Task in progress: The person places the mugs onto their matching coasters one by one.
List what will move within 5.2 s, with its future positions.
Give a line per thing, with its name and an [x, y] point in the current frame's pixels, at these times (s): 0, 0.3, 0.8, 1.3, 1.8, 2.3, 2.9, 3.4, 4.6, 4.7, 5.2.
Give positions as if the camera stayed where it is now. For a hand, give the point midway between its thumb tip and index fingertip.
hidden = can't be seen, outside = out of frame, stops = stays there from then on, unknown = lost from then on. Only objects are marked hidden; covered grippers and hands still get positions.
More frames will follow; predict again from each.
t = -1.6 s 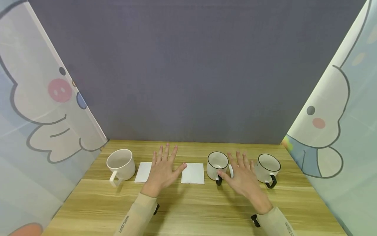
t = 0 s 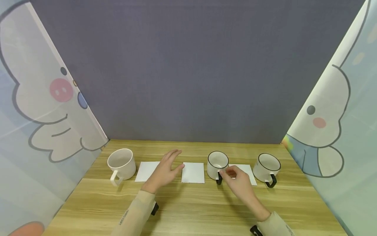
left hand: [181, 160] [182, 163] [183, 164] [184, 168] [185, 170] [185, 176] stops
right hand: [223, 174] [221, 176] [219, 179] [218, 179] [218, 179] [217, 178] [216, 178] [216, 179] [216, 179] stops

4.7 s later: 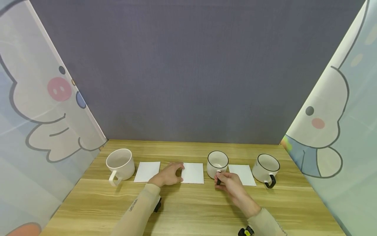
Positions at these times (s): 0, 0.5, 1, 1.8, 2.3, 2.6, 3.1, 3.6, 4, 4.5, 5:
small white mug with black rim and handle: [217, 165] [217, 162] [216, 160] [211, 160] [207, 159] [205, 159] [202, 159] [198, 160] [197, 160] [194, 161] [194, 161]
right hand: [216, 179] [215, 176] [213, 174] [208, 174] [204, 173] [201, 173] [198, 173] [194, 174] [192, 174] stops

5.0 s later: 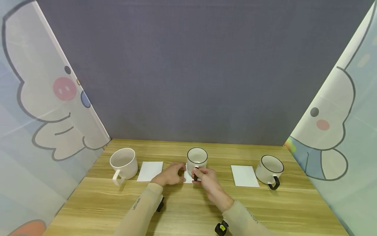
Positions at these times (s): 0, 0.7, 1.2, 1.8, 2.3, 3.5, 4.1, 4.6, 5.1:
right hand: [192, 175] [190, 177] [190, 177] [193, 177] [198, 176] [219, 169] [232, 164] [243, 164] [255, 164]

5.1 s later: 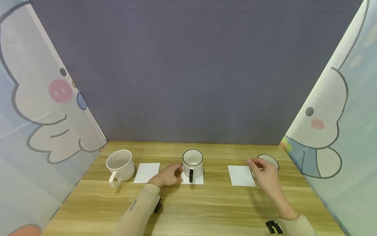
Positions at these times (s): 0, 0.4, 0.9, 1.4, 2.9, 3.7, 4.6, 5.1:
left hand: [181, 180] [181, 180] [182, 180] [182, 180] [181, 180] [177, 172] [182, 154] [197, 153]
right hand: [251, 163] [261, 166] [275, 168] [280, 173] [271, 182] stops

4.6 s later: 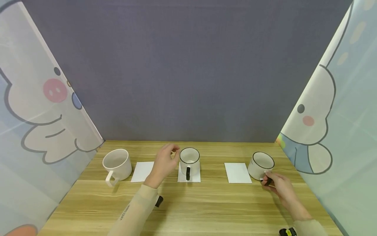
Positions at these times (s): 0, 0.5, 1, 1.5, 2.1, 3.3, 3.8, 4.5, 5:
left hand: [178, 153] [193, 151] [205, 151] [215, 150] [223, 150] [231, 165] [230, 172] [230, 181] [229, 181]

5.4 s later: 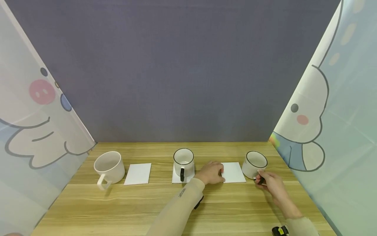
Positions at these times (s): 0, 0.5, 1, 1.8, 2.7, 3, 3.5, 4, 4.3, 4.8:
wider white mug with black rim and handle: [255, 165] [255, 165] [255, 165] [256, 161] [252, 160] [250, 160] [247, 159] [244, 158] [241, 159] [238, 160]
right hand: [260, 178] [260, 177] [261, 177] [261, 173] [258, 172] [256, 172] [252, 170] [249, 170] [246, 170] [243, 171]

